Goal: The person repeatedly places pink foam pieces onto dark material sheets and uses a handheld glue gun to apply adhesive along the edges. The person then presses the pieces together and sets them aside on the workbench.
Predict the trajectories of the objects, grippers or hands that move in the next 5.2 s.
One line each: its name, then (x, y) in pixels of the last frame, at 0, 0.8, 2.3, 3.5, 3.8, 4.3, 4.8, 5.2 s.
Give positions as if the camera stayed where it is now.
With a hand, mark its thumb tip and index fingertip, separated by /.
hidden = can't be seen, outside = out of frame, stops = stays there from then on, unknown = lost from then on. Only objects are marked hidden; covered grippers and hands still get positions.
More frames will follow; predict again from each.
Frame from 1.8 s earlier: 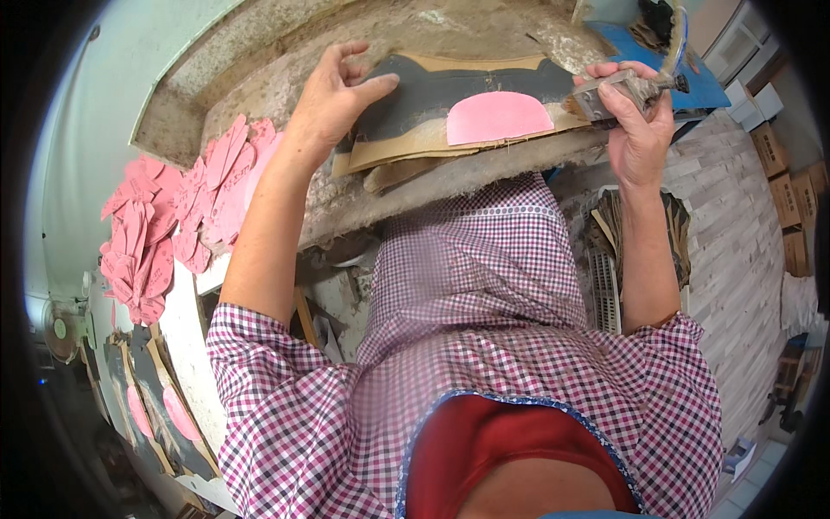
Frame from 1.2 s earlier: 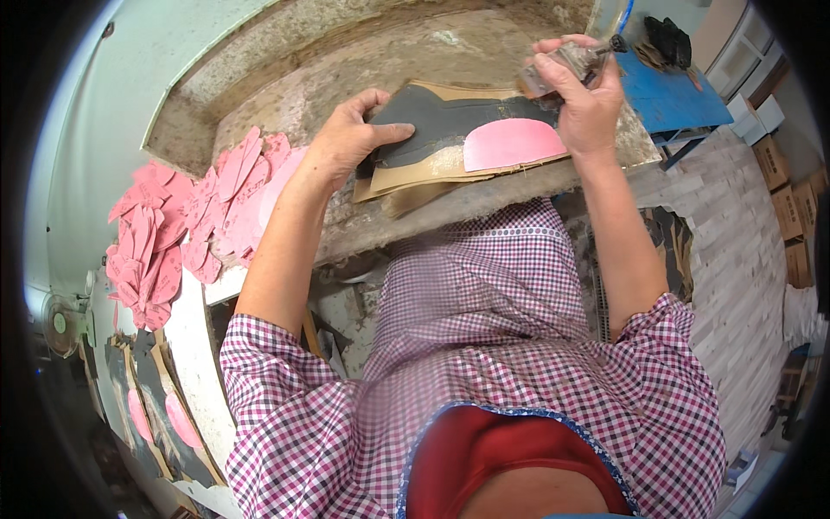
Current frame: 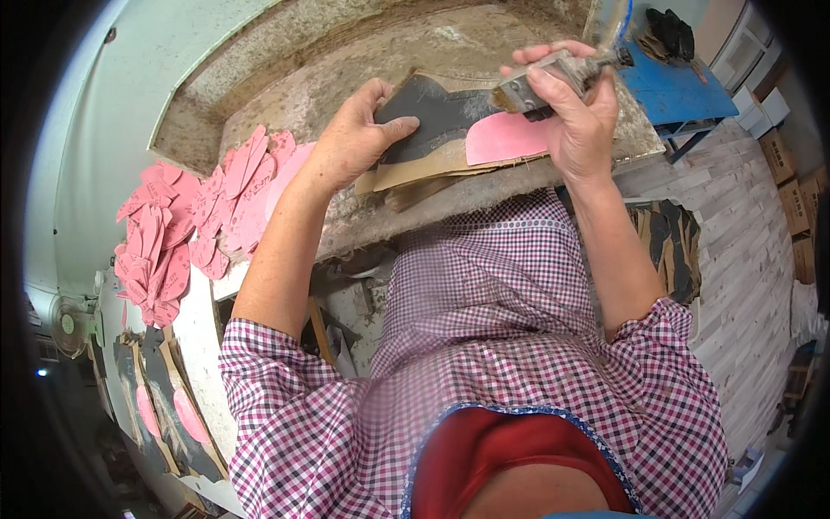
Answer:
metal glue gun: (547, 80) (652, 125) (620, 73) (608, 129) (609, 129) (612, 143) (589, 149) (605, 132)
dark sheet with tan edges: (473, 125) (529, 96) (493, 136) (179, 383) stops
pink half-round foam piece: hidden hidden hidden hidden hidden (257, 145) (329, 93) (466, 124)
left hand: (418, 123)/(409, 104) (418, 131)/(464, 122) (406, 196)/(431, 176) (195, 455)/(184, 462) (211, 252)/(206, 242) (256, 152)/(237, 148) (310, 92)/(310, 76) (459, 111)/(447, 107)
right hand: (540, 74)/(560, 51) (677, 116)/(681, 90) (601, 61)/(619, 50) (631, 111)/(615, 101) (632, 111)/(616, 101) (634, 134)/(629, 117) (581, 145)/(601, 116) (620, 120)/(622, 106)

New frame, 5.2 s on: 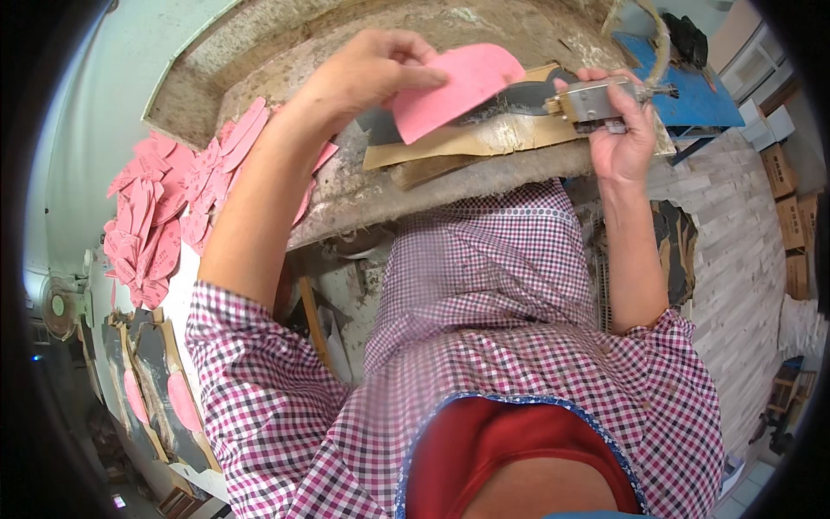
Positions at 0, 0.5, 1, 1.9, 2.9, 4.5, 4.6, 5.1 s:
metal glue gun: (599, 101) (605, 110) (607, 115) (545, 101) (532, 51) (651, 90) (656, 90) (606, 120)
dark sheet with tan edges: (490, 122) (490, 122) (490, 122) (457, 120) (470, 123) (485, 67) (487, 48) (490, 122)
pink half-round foam piece: (456, 88) (506, 127) (510, 130) (500, 136) (500, 136) (512, 85) (515, 66) hidden
left hand: (447, 80)/(433, 78) (493, 119)/(487, 111) (486, 120)/(466, 84) (402, 87)/(397, 93) (413, 128)/(410, 112) (397, 63)/(392, 38) (397, 43)/(394, 17) (426, 188)/(451, 171)
right hand: (615, 89)/(616, 76) (627, 96)/(618, 91) (629, 101)/(620, 94) (533, 100)/(547, 64) (508, 44)/(533, 22) (666, 77)/(674, 59) (677, 79)/(683, 61) (615, 109)/(624, 78)

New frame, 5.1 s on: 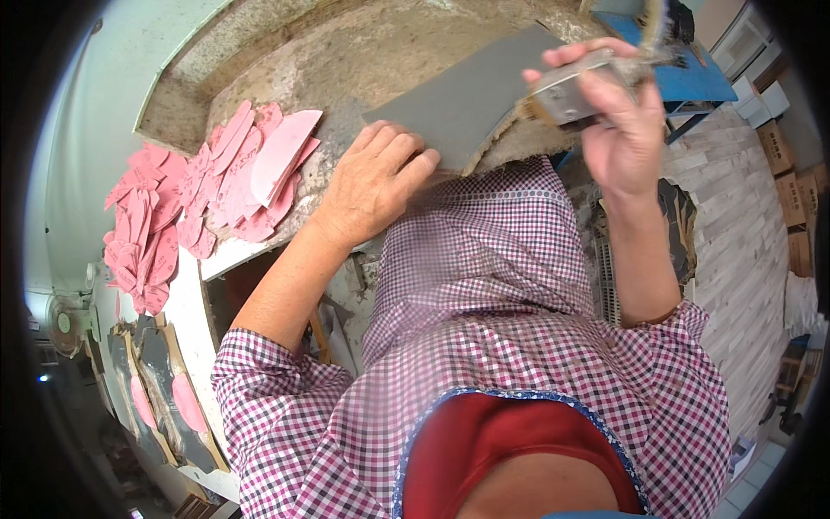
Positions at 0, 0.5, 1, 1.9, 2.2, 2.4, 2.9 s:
metal glue gun: (580, 88) (617, 53) (499, 49) (616, 89) (624, 80) (631, 75) (616, 44)
dark sheet with tan edges: (467, 104) (474, 92) (452, 116) (291, 90) (128, 281) (118, 372) (124, 379)
pink half-round foam piece: hidden hidden hidden (261, 144) (134, 292) (124, 368) (135, 392)
left hand: (408, 174)/(430, 155) (408, 172)/(424, 159) (411, 177)/(429, 163) (231, 147)/(224, 124) (140, 358)/(137, 350) (145, 428)/(144, 426) (139, 414)/(120, 430)
right hand: (588, 75)/(595, 43) (603, 36)/(619, 30) (488, 35)/(501, 13) (632, 72)/(611, 63) (635, 63)/(628, 56) (640, 42)/(640, 45) (621, 28)/(641, 29)

